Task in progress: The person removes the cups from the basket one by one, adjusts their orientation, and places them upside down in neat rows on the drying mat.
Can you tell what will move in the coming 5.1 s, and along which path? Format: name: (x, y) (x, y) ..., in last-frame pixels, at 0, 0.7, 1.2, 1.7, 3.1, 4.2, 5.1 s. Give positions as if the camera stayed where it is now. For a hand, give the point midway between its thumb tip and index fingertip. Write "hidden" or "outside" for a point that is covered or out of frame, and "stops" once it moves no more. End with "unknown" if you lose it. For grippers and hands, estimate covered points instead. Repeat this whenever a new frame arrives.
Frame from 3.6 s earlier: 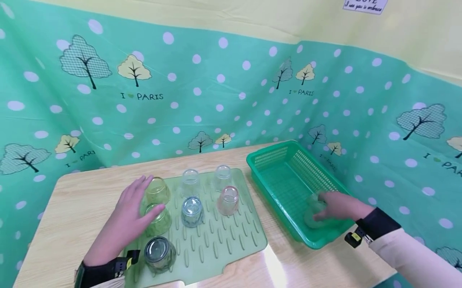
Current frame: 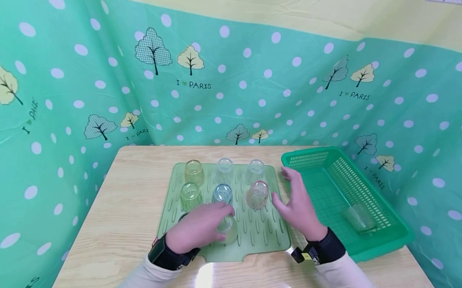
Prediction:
clear glass cup: (359, 218) (359, 218) (359, 218) (359, 218) (359, 218) (359, 220) (352, 192)
left hand: (227, 231) (221, 196) (195, 166) (196, 169) (190, 173) unknown
right hand: (276, 181) (267, 177) (258, 165) (252, 170) (366, 203) (359, 217) (346, 193)

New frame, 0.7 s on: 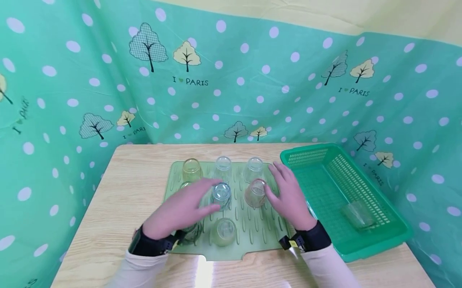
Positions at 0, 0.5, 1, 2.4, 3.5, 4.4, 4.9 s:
clear glass cup: (358, 214) (358, 214) (358, 214) (358, 214) (358, 218) (351, 190) (319, 193)
left hand: (219, 195) (192, 165) (193, 168) (187, 172) unknown
right hand: (266, 176) (256, 163) (250, 168) (365, 200) (359, 214) (346, 191) (316, 195)

